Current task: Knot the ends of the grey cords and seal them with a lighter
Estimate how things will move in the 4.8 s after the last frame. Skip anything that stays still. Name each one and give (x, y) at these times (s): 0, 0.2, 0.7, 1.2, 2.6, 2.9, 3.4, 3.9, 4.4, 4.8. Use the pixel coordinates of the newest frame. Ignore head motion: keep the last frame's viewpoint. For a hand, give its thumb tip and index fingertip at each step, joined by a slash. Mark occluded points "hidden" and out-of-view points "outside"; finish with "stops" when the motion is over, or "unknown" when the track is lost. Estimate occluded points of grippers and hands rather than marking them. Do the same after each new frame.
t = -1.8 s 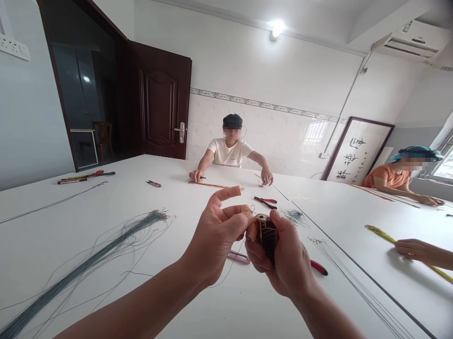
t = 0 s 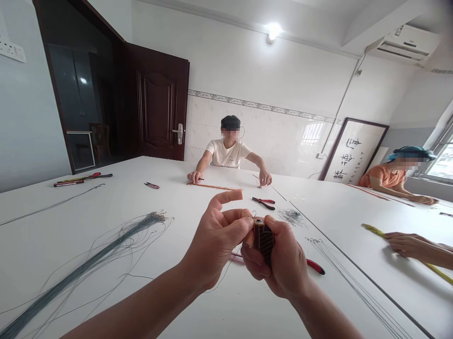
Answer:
dark red and gold lighter: (264, 236) (265, 236) (265, 236) (265, 236) (289, 229) (286, 232) (284, 226) (287, 224) (295, 216) (287, 220)
thin grey cord: (225, 272) (226, 273) (226, 272) (227, 267) (231, 279) (238, 283) (234, 277) stops
left hand: (252, 217)/(241, 196) (253, 216)/(241, 196) (252, 217)/(241, 195) (251, 214)/(239, 195) (256, 219)/(240, 196) (262, 228)/(247, 204) (259, 227)/(242, 200) stops
right hand: (261, 217)/(260, 246) (262, 217)/(258, 248) (262, 217)/(257, 248) (268, 210)/(259, 248) (261, 228)/(264, 210) (264, 231)/(269, 207) (260, 229)/(261, 211) (263, 230)/(260, 212) (265, 221)/(268, 216) (261, 219)/(264, 211)

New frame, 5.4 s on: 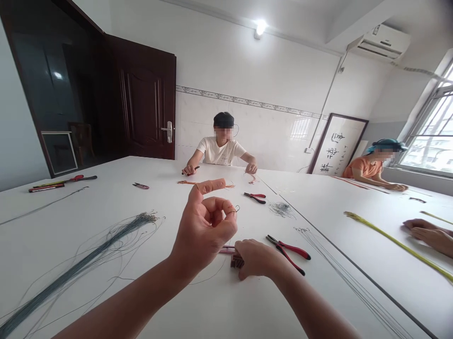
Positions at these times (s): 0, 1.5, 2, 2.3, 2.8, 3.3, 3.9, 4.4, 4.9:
dark red and gold lighter: (237, 261) (245, 266) stops
thin grey cord: (216, 272) (258, 204) (308, 242) (325, 255) (343, 269) (355, 279) hidden hidden hidden
left hand: (237, 213)/(223, 188) (236, 222)/(236, 190) (238, 235)/(251, 216) (242, 242)/(253, 229) (238, 250)/(248, 251) (238, 252)/(242, 259) (206, 222)/(210, 212) (170, 219)/(168, 214) (169, 200)/(171, 197)
right hand: (235, 267)/(239, 262) (288, 167)/(311, 164) unknown

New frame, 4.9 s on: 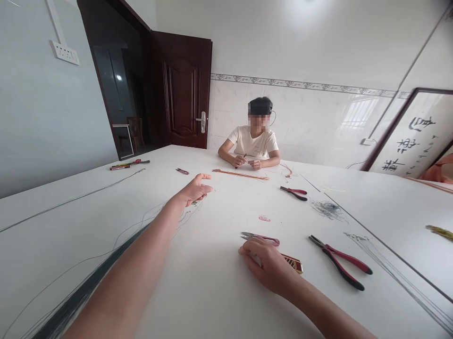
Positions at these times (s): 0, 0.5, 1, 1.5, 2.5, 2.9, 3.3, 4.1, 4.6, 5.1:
thin grey cord: (183, 218) (214, 227) (225, 235) (228, 234) (233, 238) (232, 238) (275, 213) (286, 204) (288, 202) (284, 195)
left hand: (211, 183)/(212, 181) (260, 196)/(260, 175) (275, 190)/(272, 175) (275, 188)/(267, 169) (281, 193)/(274, 173) (284, 195)/(275, 177) (282, 199)/(279, 182) (286, 196)/(277, 177) (289, 202)/(276, 177) (282, 194)/(269, 170)
right hand: (247, 258)/(240, 260) (264, 188)/(259, 195) (271, 197)/(281, 181) (284, 200)/(289, 181) (291, 202)/(294, 183) (285, 203)/(286, 185) (284, 208)/(285, 189) (294, 201)/(302, 185) (292, 201)/(298, 182) (291, 203)/(295, 181)

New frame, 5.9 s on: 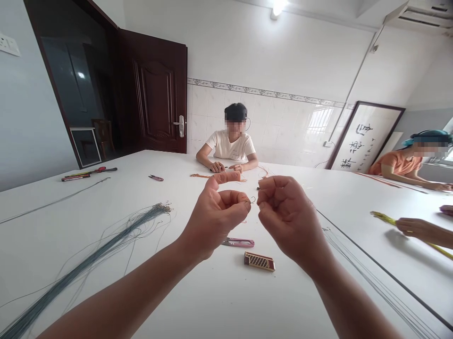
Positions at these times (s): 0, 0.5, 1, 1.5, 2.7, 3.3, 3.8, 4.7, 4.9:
dark red and gold lighter: (259, 261) (259, 261) (251, 255) (267, 192) (254, 214) stops
thin grey cord: (212, 260) (213, 244) (214, 224) (209, 221) (245, 190) (247, 190) (247, 191) (228, 230) (228, 230)
left hand: (250, 202)/(239, 178) (242, 199)/(234, 173) (233, 190)/(224, 167) (227, 183)/(213, 160) (244, 195)/(230, 175) (246, 196)/(231, 176) stops
right hand: (261, 210)/(260, 189) (255, 204)/(252, 193) (263, 267)/(250, 261) (270, 170)/(251, 196) (256, 190)/(249, 224) (254, 192)/(248, 221) stops

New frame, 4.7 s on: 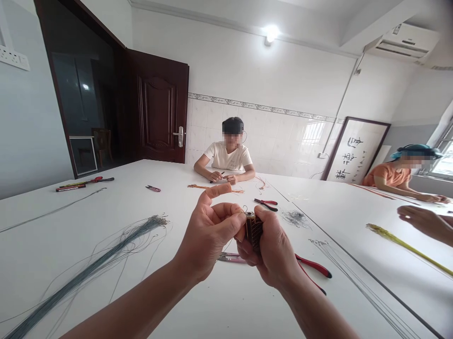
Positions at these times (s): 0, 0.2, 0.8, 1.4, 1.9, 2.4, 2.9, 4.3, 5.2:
dark red and gold lighter: (254, 231) (254, 232) (285, 207) (279, 219) (239, 253) (225, 285) (233, 285) stops
thin grey cord: (226, 247) (226, 248) (223, 245) (245, 217) (238, 210) (246, 220) (246, 226) (175, 308) outside
left hand: (244, 214)/(230, 191) (244, 215)/(230, 191) (243, 209)/(226, 187) (250, 217)/(234, 195) (240, 213)/(225, 187) (244, 225)/(232, 196) (245, 229)/(234, 197) (241, 218)/(239, 193) (186, 146)/(171, 136)
right hand: (251, 210)/(247, 241) (251, 210)/(247, 240) (259, 202)/(255, 206) (251, 221)/(259, 199) (235, 269)/(240, 263) (232, 311)/(224, 287) (249, 223)/(247, 208) (247, 222)/(254, 202) (345, 240)/(329, 229)

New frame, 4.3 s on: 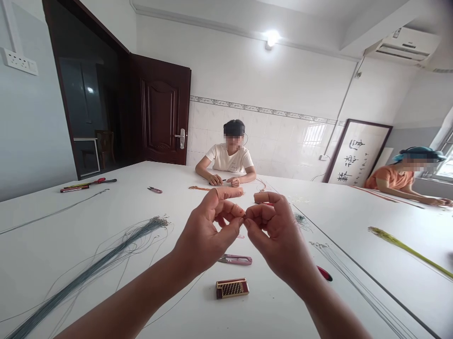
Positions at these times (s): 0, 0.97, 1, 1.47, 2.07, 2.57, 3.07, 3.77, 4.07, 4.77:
thin grey cord: (177, 302) outside outside outside hidden hidden outside (356, 275) (373, 291) hidden
left hand: (241, 218)/(240, 194) (188, 148)/(173, 138) (186, 148)/(171, 138) unknown
right hand: (247, 223)/(254, 203) (342, 241)/(326, 229) (363, 254)/(344, 240) unknown

